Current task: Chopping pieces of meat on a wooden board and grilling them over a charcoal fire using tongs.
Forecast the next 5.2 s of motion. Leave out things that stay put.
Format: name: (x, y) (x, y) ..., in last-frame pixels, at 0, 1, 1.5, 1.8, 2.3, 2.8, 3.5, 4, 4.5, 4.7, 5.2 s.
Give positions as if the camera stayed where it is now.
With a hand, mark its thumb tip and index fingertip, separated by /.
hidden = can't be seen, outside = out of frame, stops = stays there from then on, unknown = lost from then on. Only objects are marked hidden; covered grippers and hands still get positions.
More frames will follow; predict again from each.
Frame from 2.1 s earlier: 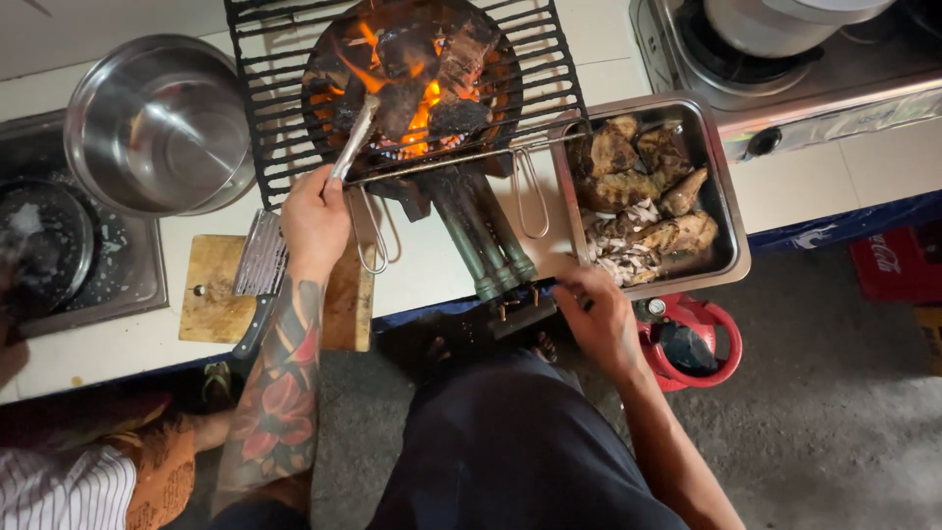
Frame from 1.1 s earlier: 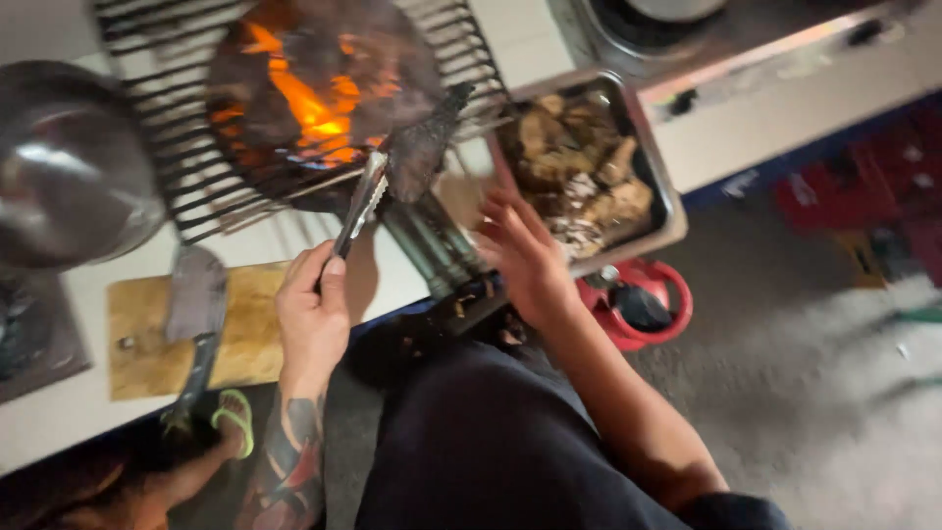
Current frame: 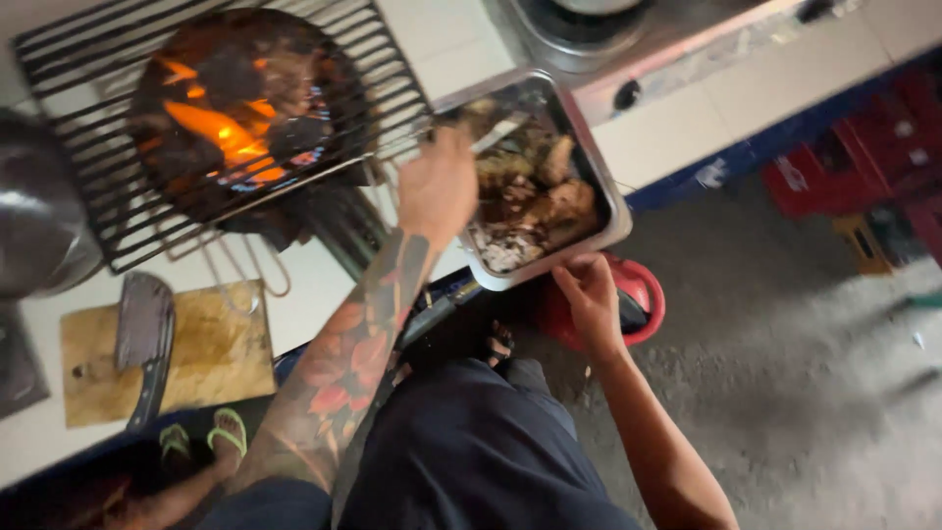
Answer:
metal tongs: (493, 135) (149, 209) (242, 186) (218, 173) (214, 170) (275, 251) (217, 185) (222, 189) (228, 169) (231, 162) (195, 133)
small oblong grilled meat piece: (299, 140) (299, 140) (299, 140) (299, 140) (264, 111) (317, 179) (255, 151) (244, 144) stops
left hand: (458, 166)/(456, 135) (154, 261)/(133, 237) (220, 217)/(211, 190) (199, 207)/(203, 186) (190, 217)/(205, 203) (252, 302)/(269, 280) (203, 241)/(205, 228) (222, 223)/(208, 201) (214, 166)/(211, 156) (213, 185)/(203, 162) (140, 161)/(147, 139)
right hand: (559, 267)/(572, 262) (538, 281)/(548, 265) (520, 279)/(529, 266) (513, 283)/(524, 268) (497, 285)/(505, 267) (291, 256)/(306, 214) (375, 271)/(383, 236) (437, 304)/(448, 278) (451, 309)/(462, 281) (452, 314)/(466, 288) (461, 316)/(468, 292)

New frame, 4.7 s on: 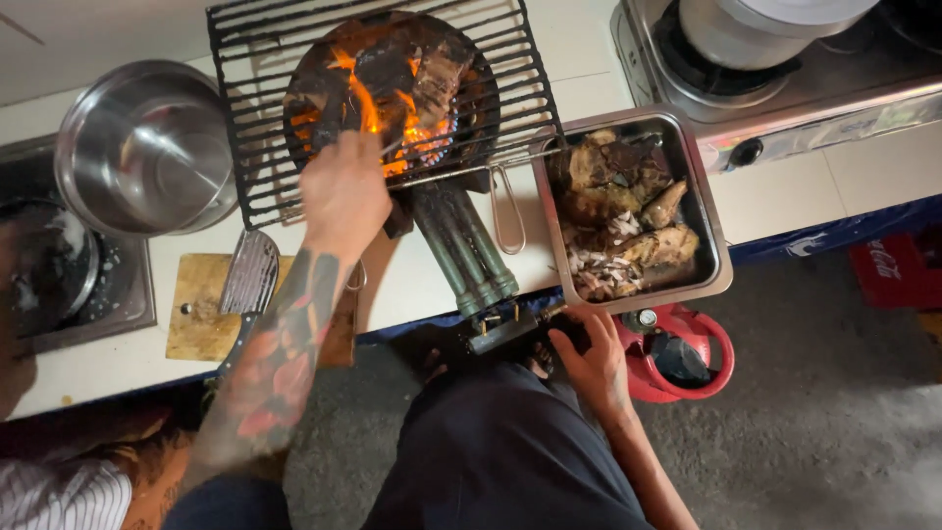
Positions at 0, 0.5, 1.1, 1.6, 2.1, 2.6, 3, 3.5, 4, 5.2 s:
metal tongs: (389, 150) (360, 119) (328, 85) (328, 69) (325, 63) (231, 98) (204, 112) (214, 125) (214, 124) (181, 138)
round charred meat slice: (384, 68) (384, 68) (384, 68) (374, 56) (371, 50) (283, 39) (241, 81) (235, 83) (228, 81) (173, 72)
left hand: (367, 168)/(367, 146) (308, 135)/(319, 117) (292, 101)/(303, 85) (289, 83)/(302, 72) (285, 79)/(299, 55) (200, 127)/(210, 120) (179, 149)/(191, 136) (198, 159)/(213, 162) (208, 159)/(216, 161) (170, 195)/(166, 169)
right hand: (549, 332)/(566, 310) (555, 336)/(566, 314) (544, 341)/(557, 319) (524, 338)/(538, 319) (521, 340)/(536, 321) (521, 347)/(536, 325) (484, 315)/(487, 281) (483, 327)/(490, 298) (496, 341)/(499, 311) (485, 338)/(491, 310)

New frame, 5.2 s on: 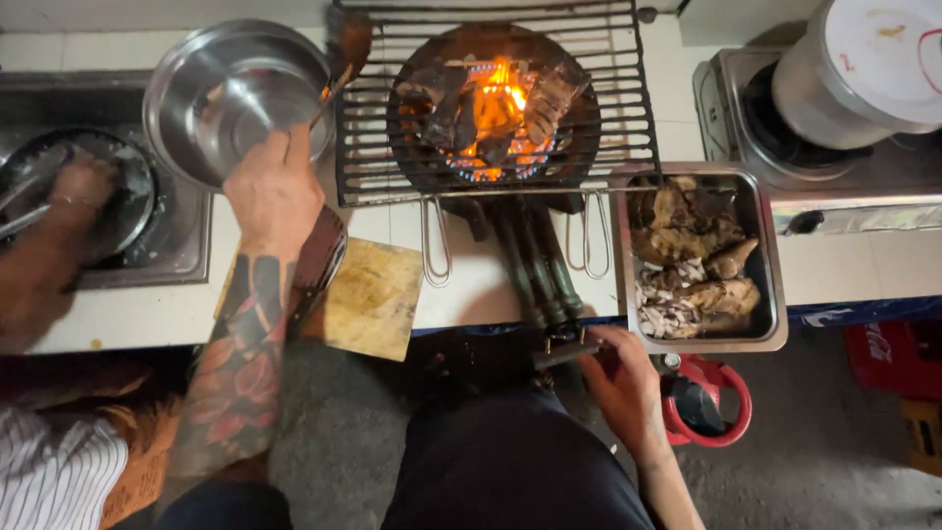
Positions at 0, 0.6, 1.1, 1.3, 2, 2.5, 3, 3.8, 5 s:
metal tongs: (327, 103) (319, 190) (332, 189) (345, 189) (508, 229) (737, 217) (478, 219) (442, 159) (508, 216)
round charred meat slice: (350, 40) (368, 141) (367, 140) (381, 141) (542, 176) (737, 205) (727, 201) stops
small oblong grilled meat piece: (493, 149) (493, 149) (493, 149) (493, 149) (493, 149) (493, 149) (493, 149) (493, 149) (559, 176)
left hand: (299, 156)/(305, 131) (297, 240)/(292, 217) (319, 232)/(320, 219) (329, 227)/(333, 216) (469, 279)/(476, 259) (708, 241)/(700, 221) (455, 262)/(443, 233) (398, 197)/(418, 172) (459, 250)/(470, 236)
right hand: (579, 355)/(592, 329) (462, 224)/(460, 210) (398, 152)/(395, 157) (425, 242)/(413, 219) (641, 402)/(649, 392) (710, 392)/(725, 395) (662, 401)/(664, 383) (596, 454)/(601, 456) (613, 427)/(613, 433)

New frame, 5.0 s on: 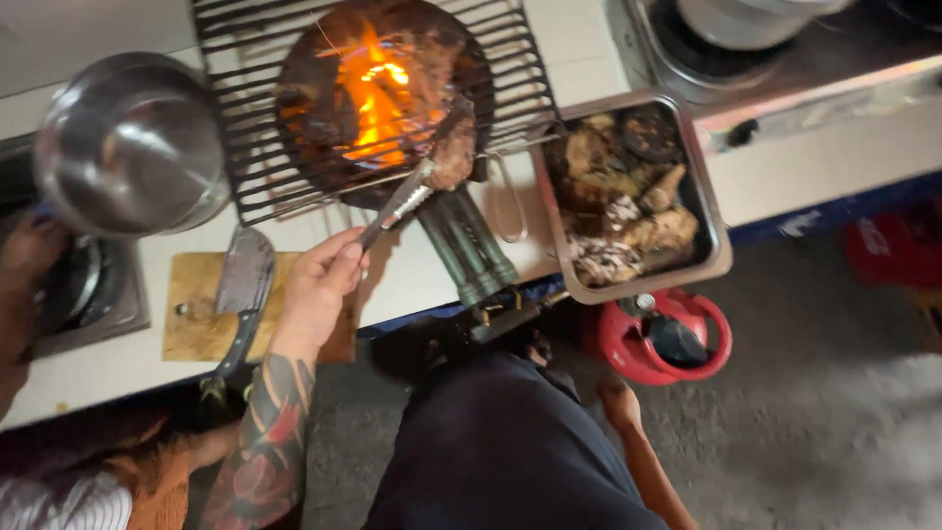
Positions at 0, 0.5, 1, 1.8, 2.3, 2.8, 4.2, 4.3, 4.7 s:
metal tongs: (400, 203) (547, 223) (566, 242) (444, 170) (381, 163) (320, 156) (257, 141) (245, 146) (165, 144)
small oblong grilled meat piece: (453, 149) (603, 180) (618, 209) (470, 126) (388, 129) stops
large charred meat piece: (321, 115) (321, 115) (321, 115) (321, 115) (321, 115) (316, 104) (296, 94) (286, 85) (229, 84)
left hand: (356, 249)/(367, 231) (491, 245)/(508, 237) (512, 260)/(526, 252) (409, 215)/(421, 195) (362, 208)/(351, 191) (306, 201)/(297, 182) (249, 187)/(254, 171) (240, 191)/(247, 174) (163, 197)/(172, 184)
right hand: (599, 381)/(602, 387) (676, 272)/(681, 264) (641, 213)/(640, 213) (638, 357)/(649, 353) (596, 342)/(607, 342) (597, 360)/(604, 360) (599, 376)/(602, 377) stops

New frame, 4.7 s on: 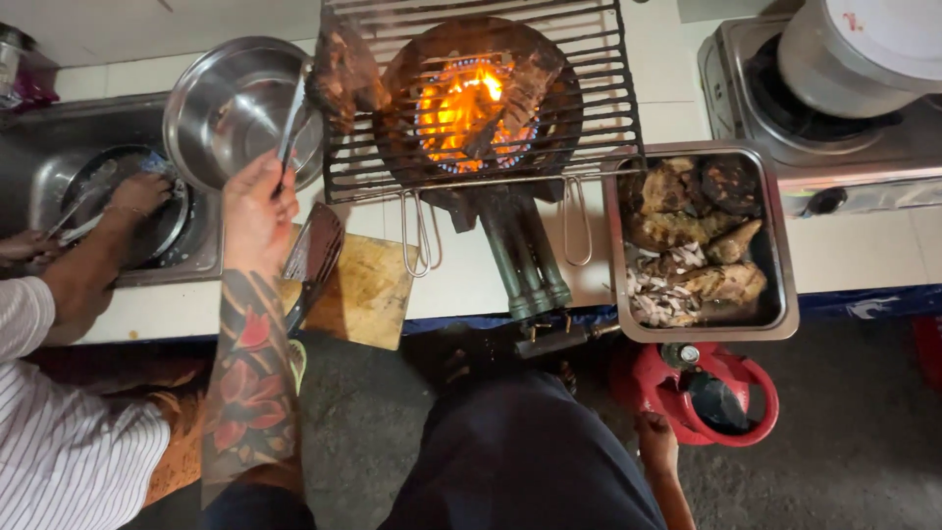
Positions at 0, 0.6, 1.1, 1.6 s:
metal tongs: (293, 118) (291, 195) (309, 264) (306, 339)
large charred meat piece: (347, 74) (360, 132) (386, 194) (353, 276)
left hand: (280, 164)/(289, 153) (274, 226)/(293, 211) (283, 295)/(295, 267) (295, 367)/(307, 347)
right hand: (638, 415)/(636, 419) (631, 331)/(643, 323) (475, 217)/(491, 183) (439, 358)/(437, 333)

